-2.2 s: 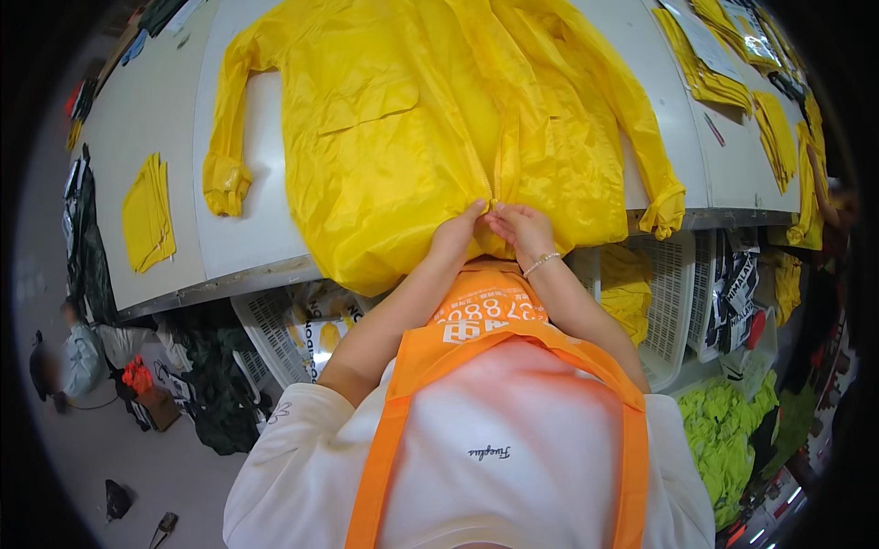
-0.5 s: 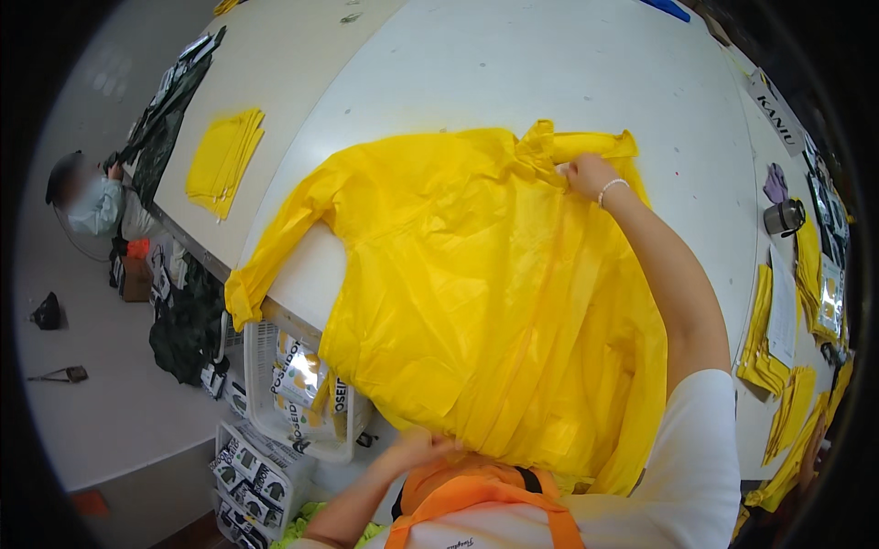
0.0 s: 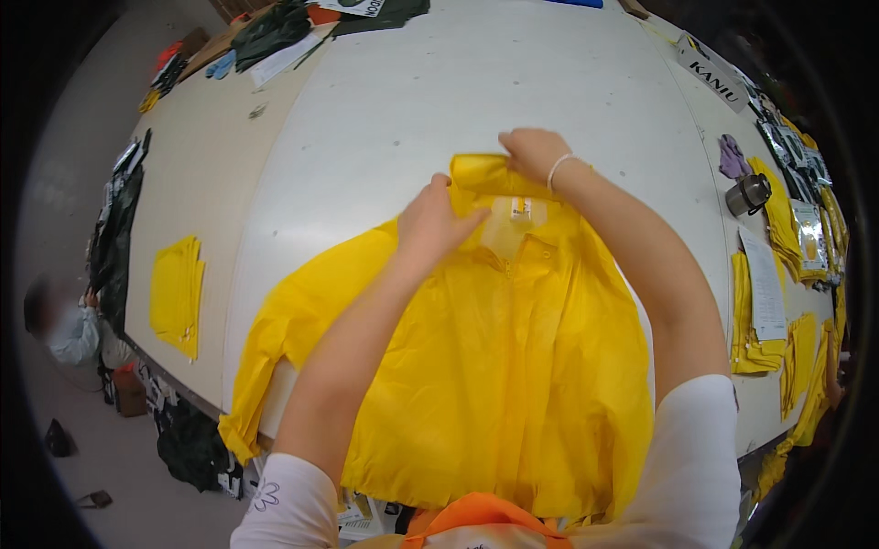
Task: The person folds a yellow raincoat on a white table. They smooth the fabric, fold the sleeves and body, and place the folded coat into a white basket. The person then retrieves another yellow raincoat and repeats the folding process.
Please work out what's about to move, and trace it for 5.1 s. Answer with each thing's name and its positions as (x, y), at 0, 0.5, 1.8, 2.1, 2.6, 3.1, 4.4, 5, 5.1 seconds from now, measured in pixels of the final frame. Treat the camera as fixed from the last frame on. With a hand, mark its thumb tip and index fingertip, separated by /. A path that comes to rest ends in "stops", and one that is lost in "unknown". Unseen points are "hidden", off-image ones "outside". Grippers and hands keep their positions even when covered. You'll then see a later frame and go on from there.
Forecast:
yellow raincoat: (501, 350) (509, 329) (497, 342) (493, 348) (490, 354) (493, 354) (512, 372) (521, 340) (521, 340)
left hand: (471, 208)/(446, 190) (488, 205)/(481, 194) (503, 238)/(499, 252) (504, 239)/(496, 247) (490, 325)/(479, 331) (495, 330)/(489, 337) (281, 241)/(265, 231) (419, 335)/(392, 309) (488, 330)/(465, 325)
right hand: (514, 158)/(510, 150) (511, 282)/(517, 270) (512, 249)/(511, 247) (509, 252)/(512, 247) (505, 351)/(508, 345) (491, 343)/(496, 342) (718, 293)/(725, 297) (624, 348)/(646, 329) (547, 353)/(560, 337)

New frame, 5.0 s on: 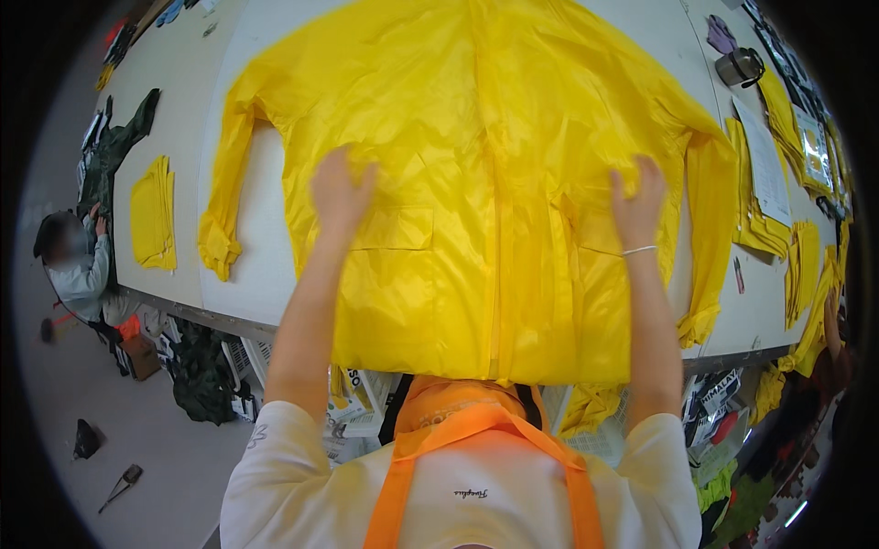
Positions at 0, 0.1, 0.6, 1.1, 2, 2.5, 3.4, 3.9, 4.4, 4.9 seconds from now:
yellow raincoat: (488, 158) (488, 158) (482, 152) (488, 175) (487, 193) (491, 177) (494, 190) (483, 192) (483, 192) (464, 176)
small thread snips: (739, 274) (739, 274) (739, 274) (739, 274) (739, 274) (739, 274) (739, 274) (739, 274) (755, 263) (453, 266)
left hand: (378, 164)/(349, 144) (453, 152)/(430, 154) (481, 147)/(480, 164) (479, 249)/(460, 253) (416, 313)/(398, 280) (483, 322)/(460, 320) (484, 338)/(479, 343) (456, 331)/(445, 297) (365, 318)/(360, 290) (352, 257)/(347, 239)
right hand: (611, 175)/(634, 156) (521, 173)/(535, 158) (484, 171)/(489, 166) (493, 252)/(510, 251) (562, 318)/(595, 292) (491, 341)/(511, 331) (485, 347)/(488, 344) (749, 276)/(751, 259) (747, 263)/(745, 262) (431, 266)/(443, 263)

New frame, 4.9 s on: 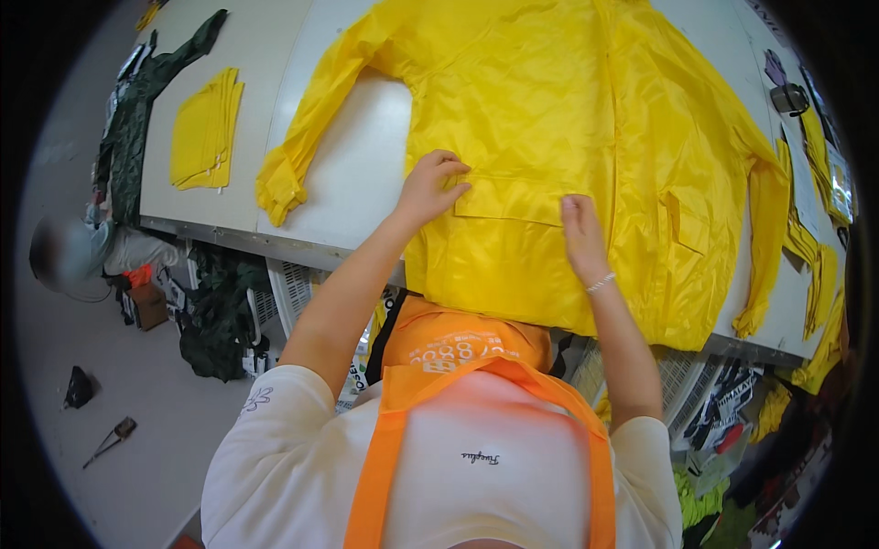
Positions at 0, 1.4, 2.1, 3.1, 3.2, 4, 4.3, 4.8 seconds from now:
yellow raincoat: (584, 130) (575, 116) (585, 128) (591, 139) (589, 137) (584, 136) (590, 119) (539, 119)
small thread snips: (575, 207) (548, 211) (575, 146) (568, 204) (568, 204) (574, 203) (583, 193) (535, 187)
left hand: (464, 187)/(462, 167) (387, 230)/(376, 222) (474, 150)/(462, 138) (555, 180)/(551, 177) (555, 180)/(552, 177) (556, 195)/(553, 191) (553, 173)/(549, 173) (285, 196)/(272, 196)
right hand: (564, 200)/(566, 203) (533, 215)/(538, 199) (559, 148)/(565, 150) (567, 209)/(577, 209) (567, 209)/(578, 209) (573, 208)/(581, 206) (579, 198)/(590, 196) (518, 197)/(530, 192)

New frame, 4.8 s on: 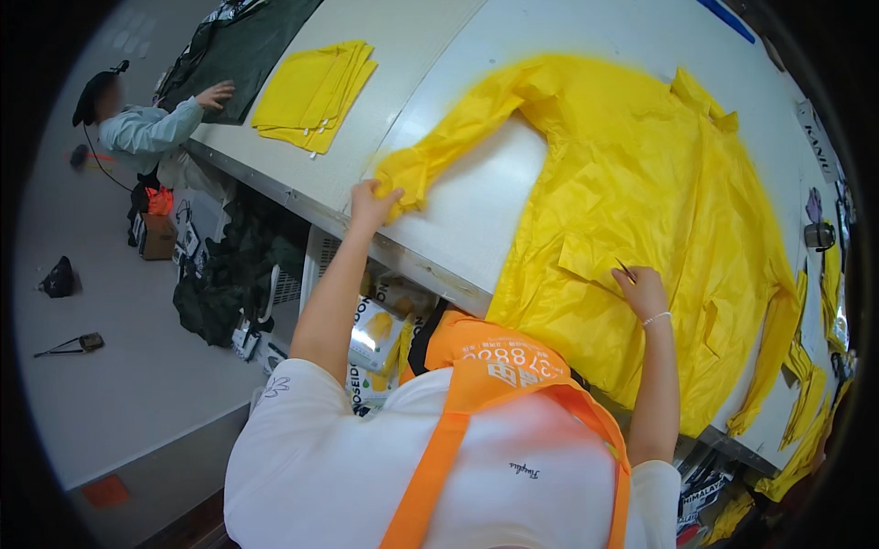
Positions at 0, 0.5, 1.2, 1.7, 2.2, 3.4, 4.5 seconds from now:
yellow raincoat: (652, 220) (660, 247) (677, 261) (673, 264) (668, 271) (663, 275) (708, 280)
small thread snips: (626, 272) (579, 245) (600, 254) (634, 251) (513, 282) (606, 320) (735, 357)
left hand: (394, 189)/(378, 183) (473, 265)/(485, 268) (546, 242)/(545, 250) (567, 288)/(575, 240) (510, 159)/(501, 155) (490, 246)/(492, 245) (653, 348)/(662, 319)
right hand: (612, 276)/(619, 275) (549, 247)/(568, 232) (581, 259)/(576, 269) (611, 240)/(624, 243) (508, 284)/(522, 266) (572, 318)/(596, 299) (728, 356)/(735, 346)

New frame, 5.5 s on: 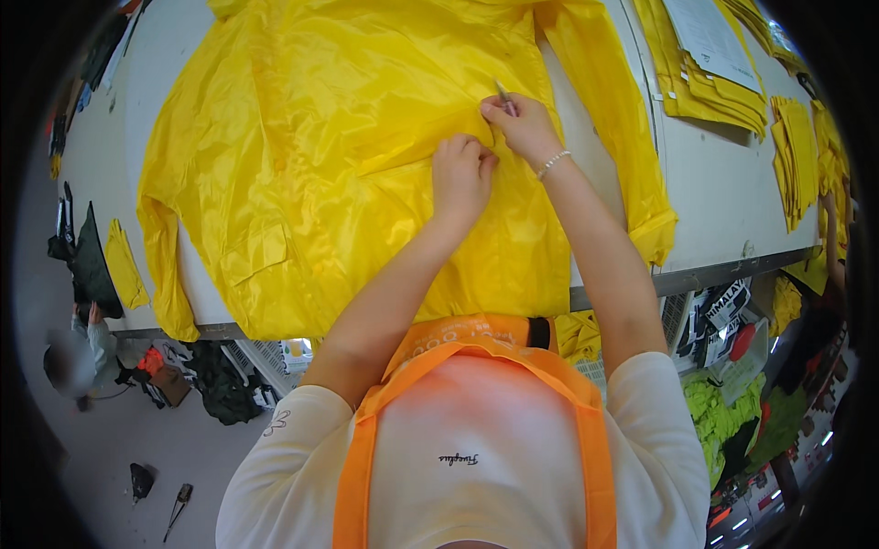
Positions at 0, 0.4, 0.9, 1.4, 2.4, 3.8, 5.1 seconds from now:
yellow raincoat: (343, 130) (339, 134) (346, 132) (344, 130) (349, 129) (343, 208) (341, 234)
small thread snips: (505, 99) (518, 166) (498, 164) (535, 151) (497, 163) (628, 287) (652, 290)
left hand: (489, 159)/(483, 156) (482, 152)/(474, 150) (479, 151)/(473, 149) (488, 164)/(485, 160) (481, 152)/(476, 149) (536, 246)/(535, 240) (469, 236)/(476, 203)
right hand: (487, 107)/(494, 112) (518, 177)/(529, 168) (500, 176)/(511, 169) (514, 154)/(521, 157) (498, 174)/(510, 170) (586, 297)/(598, 260) (633, 286)/(620, 265)

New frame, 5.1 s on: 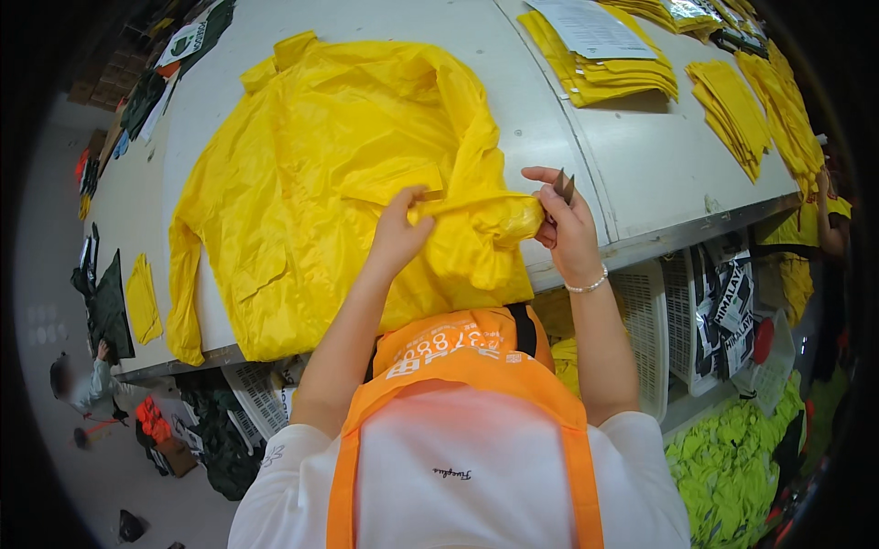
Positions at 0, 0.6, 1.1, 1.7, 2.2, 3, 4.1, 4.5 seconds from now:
yellow raincoat: (323, 185) (315, 190) (315, 198) (290, 219) (295, 215) (313, 192) (290, 223) (270, 221)
small thread snips: (563, 189) (562, 210) (548, 255) (533, 257) (470, 220) (416, 192) (348, 326) (336, 314)
left hand: (420, 208)/(424, 186) (481, 221)/(470, 213) (473, 233)/(464, 210) (439, 127)/(409, 111) (583, 266)/(579, 226) (278, 223)/(250, 211) (332, 326)/(340, 328) (322, 321)/(328, 321)
right hand: (541, 188)/(527, 178) (526, 208)/(542, 208) (538, 227)/(550, 238) (507, 251)/(520, 243) (645, 182)/(646, 170) (423, 186)/(408, 158) (346, 325)/(342, 319) (325, 318)/(327, 311)

